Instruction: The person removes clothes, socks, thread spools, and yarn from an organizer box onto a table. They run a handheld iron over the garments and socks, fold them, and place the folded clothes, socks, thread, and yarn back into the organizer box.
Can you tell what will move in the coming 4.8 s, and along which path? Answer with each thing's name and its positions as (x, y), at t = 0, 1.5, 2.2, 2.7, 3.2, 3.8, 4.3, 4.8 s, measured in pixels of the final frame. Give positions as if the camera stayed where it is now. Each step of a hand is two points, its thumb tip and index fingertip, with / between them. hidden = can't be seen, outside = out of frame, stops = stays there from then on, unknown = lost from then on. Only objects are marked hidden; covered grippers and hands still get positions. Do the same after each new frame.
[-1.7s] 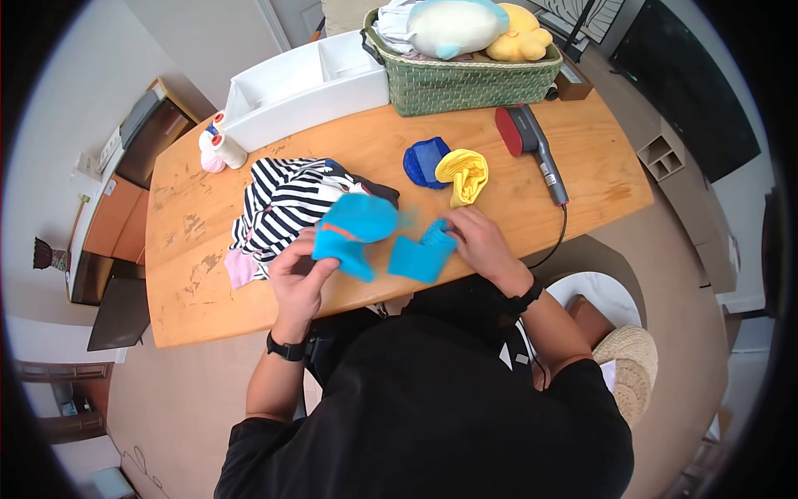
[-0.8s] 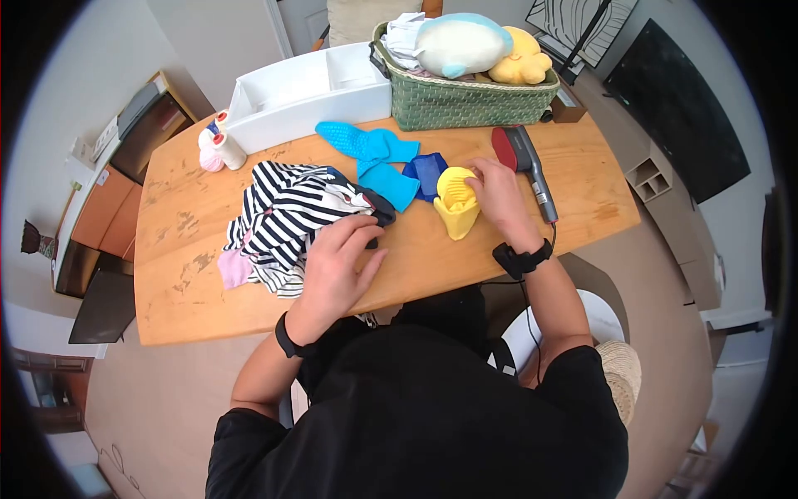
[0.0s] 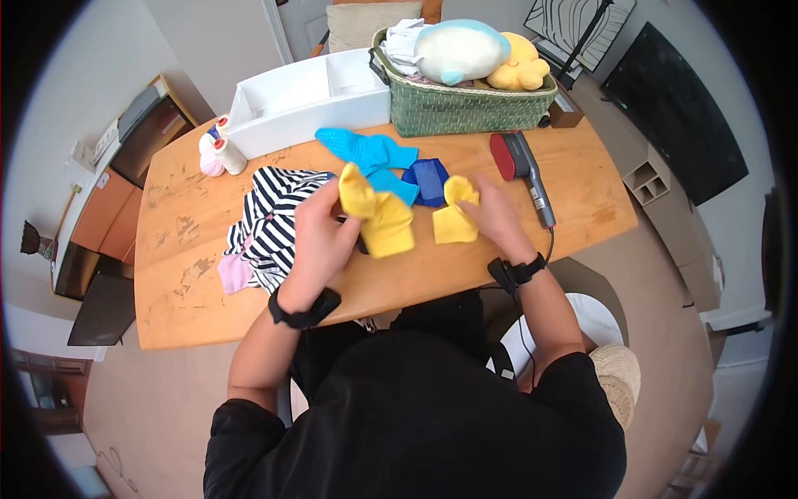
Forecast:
navy and white bold-striped shirt: (277, 215) (277, 215) (311, 148) (383, 179) (447, 171) (395, 169) (394, 154) (383, 173)
dark gray printed shirt: (374, 218) (374, 218) (374, 218) (347, 203) (322, 176) (332, 242) (347, 278) (311, 256)
pink garment: (233, 273) (233, 273) (233, 273) (306, 208) (205, 223) (240, 192) (271, 168) (275, 172)
white thin-striped garment: (275, 280) (275, 280) (275, 280) (313, 264) (312, 221) (313, 163) (314, 211) (273, 184)
turquoise sock: (391, 183) (391, 183) (391, 183) (391, 183) (391, 183) (391, 183) (391, 183) (379, 137)
yellow sock: (378, 215) (347, 208) (347, 208) (400, 146) (426, 120) (366, 160) (430, 168) (425, 190)
yellow sock: (455, 215) (397, 249) stops
dark blue sock: (428, 178) (417, 181) (391, 178) (391, 178) (391, 178) (391, 178) (391, 178) (376, 175)
dark blue sock: (425, 192) (435, 186) (404, 198) (404, 198) (404, 198) (404, 198) (404, 198) (383, 210)
left hand: (365, 207)/(363, 187) (278, 268)/(254, 245) (238, 174)/(216, 172) (320, 220)/(299, 197) (209, 214)/(202, 193) (272, 204)/(275, 195) (313, 229)/(295, 192) (237, 199)/(221, 176)
right hand: (467, 191)/(475, 177) (409, 222)/(413, 189) (394, 98)/(389, 89) (384, 221)/(390, 170) (441, 164)/(453, 140) (387, 185)/(392, 168) (378, 210)/(377, 172) (410, 145)/(418, 143)

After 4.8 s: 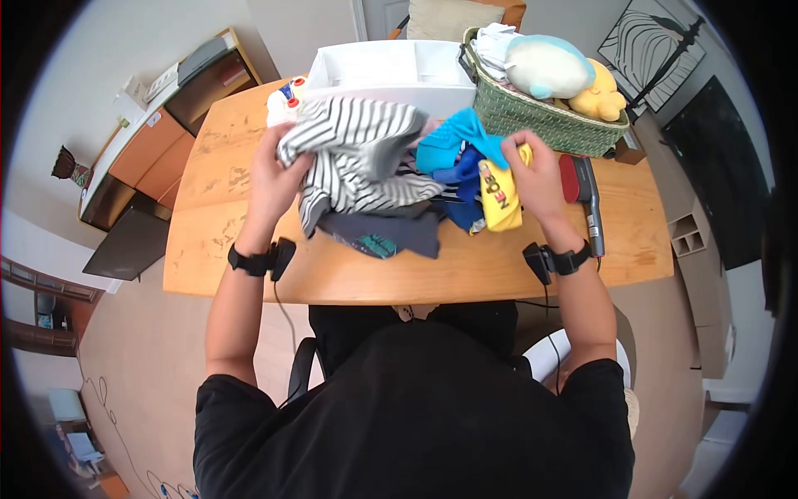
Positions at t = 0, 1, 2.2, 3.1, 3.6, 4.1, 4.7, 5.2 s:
navy and white bold-striped shirt: (460, 167) (432, 194) (445, 137) (451, 182) (455, 177) (457, 176) (465, 170) (465, 170)
dark gray printed shirt: (380, 232) (394, 262) (339, 174) (395, 197) (405, 195) stops
pink garment: (353, 142) (360, 151) (409, 200) (382, 133) (345, 155) stops
white thin-striped garment: (355, 152) (329, 229) (353, 230) (353, 230) (372, 254) (380, 263) (390, 261) (390, 261)
turquoise sock: (439, 147) (414, 132) hidden (421, 128) stops
turquoise sock: (476, 132) (516, 169) (427, 240) stops
yellow sock: (501, 193) hidden (429, 270) stops
yellow sock: (504, 244) (504, 244) (504, 244) (504, 244) (466, 261) (456, 274) stops
dark blue sock: (464, 168) (470, 185) (435, 144) hidden hidden hidden hidden hidden
dark blue sock: (464, 203) (483, 209) (433, 177) hidden hidden hidden hidden hidden
left hand: (313, 159)/(299, 133) (325, 209)/(296, 160) (351, 184)/(348, 137) (388, 184)/(380, 146) (372, 259)/(379, 171) (374, 267)/(360, 182) (361, 310)/(341, 254) (356, 337)/(347, 333)
right hand: (498, 147)/(503, 147) (503, 201)/(518, 171) (460, 223)/(470, 154) (435, 199)/(430, 157) (472, 246)/(467, 187) (477, 262)/(474, 187) (461, 319)/(472, 268) (479, 332)/(471, 315)

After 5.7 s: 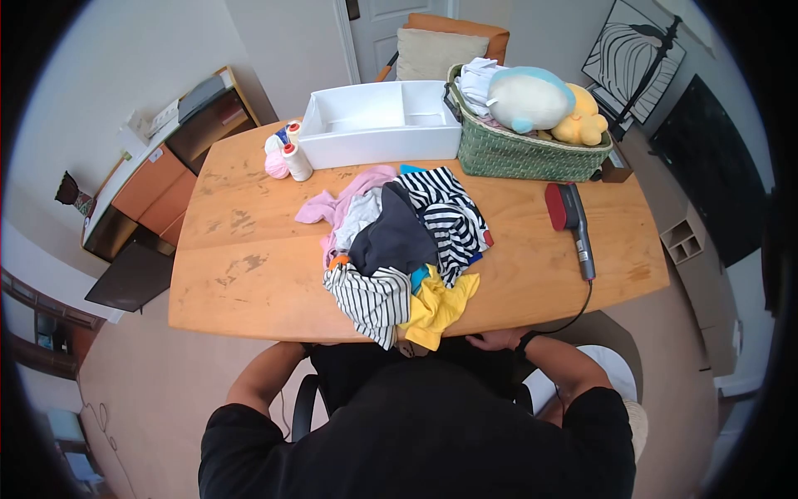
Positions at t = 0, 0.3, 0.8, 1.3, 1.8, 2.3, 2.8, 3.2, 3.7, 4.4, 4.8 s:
navy and white bold-striped shirt: (449, 217) (449, 217) (449, 217) (449, 217) (449, 217) (449, 217) (449, 217) (449, 217) (424, 206) (288, 213) (268, 209)
dark gray printed shirt: (393, 237) (393, 237) (393, 237) (393, 237) (393, 237) (393, 237) (393, 237) (393, 237) (400, 234) (253, 247) (234, 242)
pink garment: (339, 200) (339, 200) (339, 200) (339, 200) (339, 200) (339, 200) (339, 200) (339, 200) (333, 204) (235, 214) (218, 216)
white thin-striped garment: (370, 301) (370, 301) (370, 301) (370, 301) (370, 301) (370, 301) (370, 301) (370, 301) (360, 309) (235, 298) (221, 288)
turquoise sock: (411, 170) (411, 170) (411, 170) (411, 170) (411, 170) (411, 170) (411, 170) (411, 170) (405, 169) (291, 180) (267, 181)
yellow sock: (423, 307) (423, 307) (423, 307) (423, 307) (423, 307) (423, 307) (423, 307) (423, 307) (424, 310) (288, 313) (267, 305)
yellow sock: (445, 309) (445, 309) (445, 309) (445, 309) (445, 309) (445, 309) (445, 309) (445, 309) (435, 319) (314, 320) (287, 302)
dark blue sock: hidden hidden hidden hidden hidden hidden hidden hidden hidden (303, 219) (279, 214)
left hand: (351, 338)/(360, 328) (352, 337)/(361, 327) (358, 336)/(366, 325) (362, 348)/(366, 335) (393, 285)/(375, 233) (396, 290)/(377, 239) (398, 290)/(378, 238) (389, 323)/(385, 293) (386, 306)/(372, 237) (261, 310)/(244, 246) (245, 304)/(229, 241)
right hand: (468, 339)/(464, 326) (467, 337)/(462, 326) (467, 339)/(464, 326) (465, 346)/(462, 333) (447, 273)/(457, 228) (439, 279)/(448, 236) (438, 278)/(448, 232) (446, 310)/(457, 260) (422, 274)/(430, 215) (276, 284)/(287, 228) (257, 280)/(265, 227)

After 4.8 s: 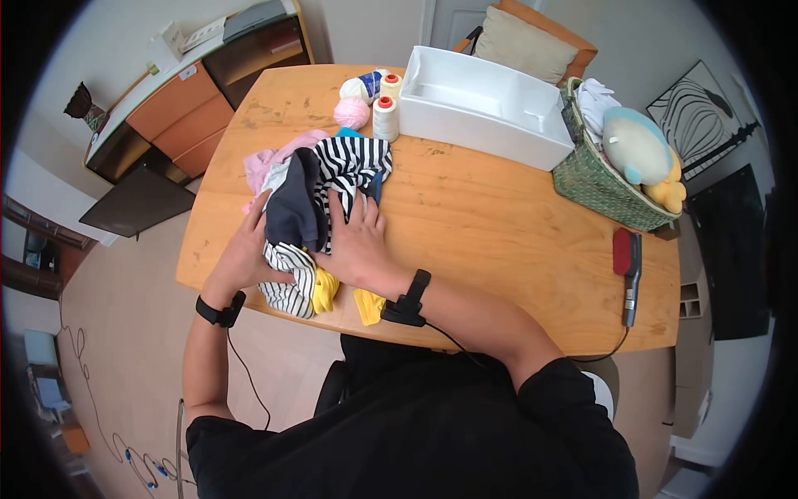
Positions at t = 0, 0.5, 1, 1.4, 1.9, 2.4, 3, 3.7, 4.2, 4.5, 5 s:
navy and white bold-striped shirt: (352, 172) (331, 171) (332, 194) (332, 194) (342, 205) (561, 233) (528, 306) (581, 356) (605, 273) (616, 329) (532, 314)
dark gray printed shirt: (295, 203) (276, 199) (270, 197) (271, 185) (263, 187) stops
pink garment: (272, 162) (258, 154) (267, 140) stops
white thin-striped garment: (289, 278) (271, 272) (266, 279) (252, 272) (255, 263) stops
turquoise sock: (348, 133) (332, 131) (330, 138) stops
yellow sock: (324, 289) (304, 279) (309, 272) stops
yellow sock: (369, 306) (369, 306) (389, 293) (319, 289) (394, 303) stops
dark blue sock: (377, 187) (357, 181) (376, 206) stops
left hand: (291, 281)/(285, 200) (272, 272)/(264, 191) (293, 279)/(261, 213) (269, 257)/(262, 199) (347, 161)/(352, 155) (525, 284)/(583, 270) (499, 310)/(502, 279) (589, 322)/(580, 332) (597, 197)/(592, 189) (536, 454)/(544, 445) (540, 271)/(552, 263)
right hand: (313, 254)/(337, 191) (295, 247)/(318, 183) (424, 317)/(421, 285) (352, 292)/(339, 272) (490, 347)/(505, 318) (543, 324)/(521, 292) (540, 328)/(529, 320) (559, 327)/(592, 242) (634, 203)/(630, 181) (606, 357)/(618, 337) (554, 308)/(558, 288)

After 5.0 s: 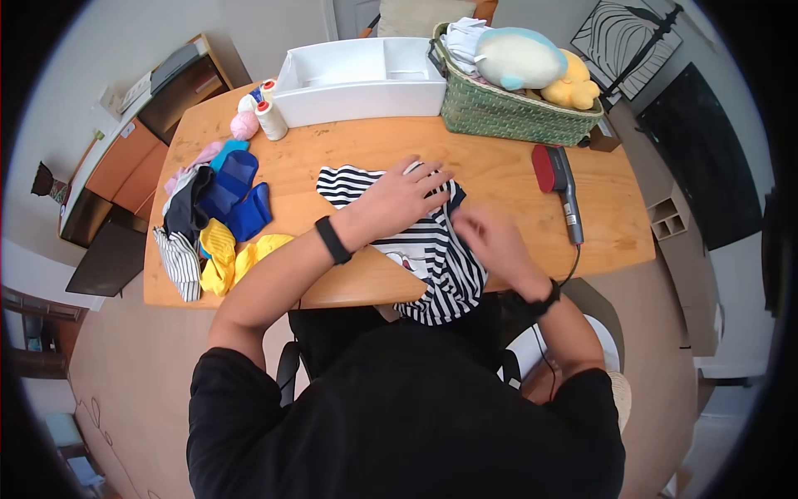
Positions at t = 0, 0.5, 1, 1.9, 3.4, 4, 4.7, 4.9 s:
navy and white bold-striped shirt: (426, 247) (393, 254) (389, 276) (407, 288) (425, 260) (406, 257) (410, 267) (406, 267)
left hand: (424, 203)/(435, 192) (343, 346)/(339, 332) (427, 259)/(439, 235) (346, 268)/(347, 254) (356, 249)/(345, 241) (339, 219)/(327, 190) (320, 267)/(318, 237) (343, 266)/(349, 232)
right hand: (455, 237)/(456, 216) (454, 207)/(457, 196) (476, 264)/(475, 259) (486, 290)/(500, 289) (493, 225)/(498, 228) (479, 214)/(483, 203) (490, 255)/(503, 242) (468, 250)/(473, 226)

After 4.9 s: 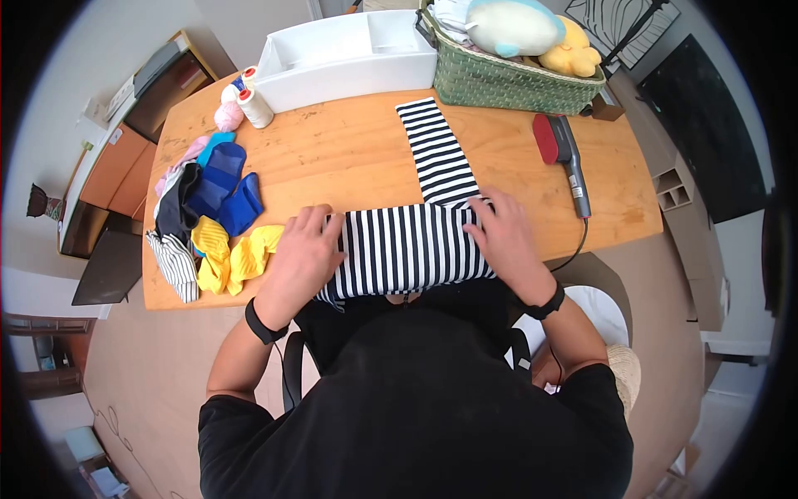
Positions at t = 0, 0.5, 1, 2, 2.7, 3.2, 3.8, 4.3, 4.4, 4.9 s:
gray and red handheld iron: (561, 153) (561, 153) (561, 153) (561, 153) (560, 147) (510, 142) (395, 131) (398, 120) (396, 123) (405, 135)
left hand: (340, 253)/(342, 218) (424, 117)/(435, 111) (404, 127)/(412, 118) (412, 183)/(409, 137) (369, 122)/(366, 107) stops
right hand: (471, 229)/(475, 203) (451, 241)/(452, 214) (453, 240)/(455, 205) (431, 242)/(430, 197) (572, 177)/(587, 164) (537, 178)/(541, 138) (424, 160)/(404, 121) (422, 143)/(406, 111) (422, 145)/(405, 113) (436, 161)/(419, 126)

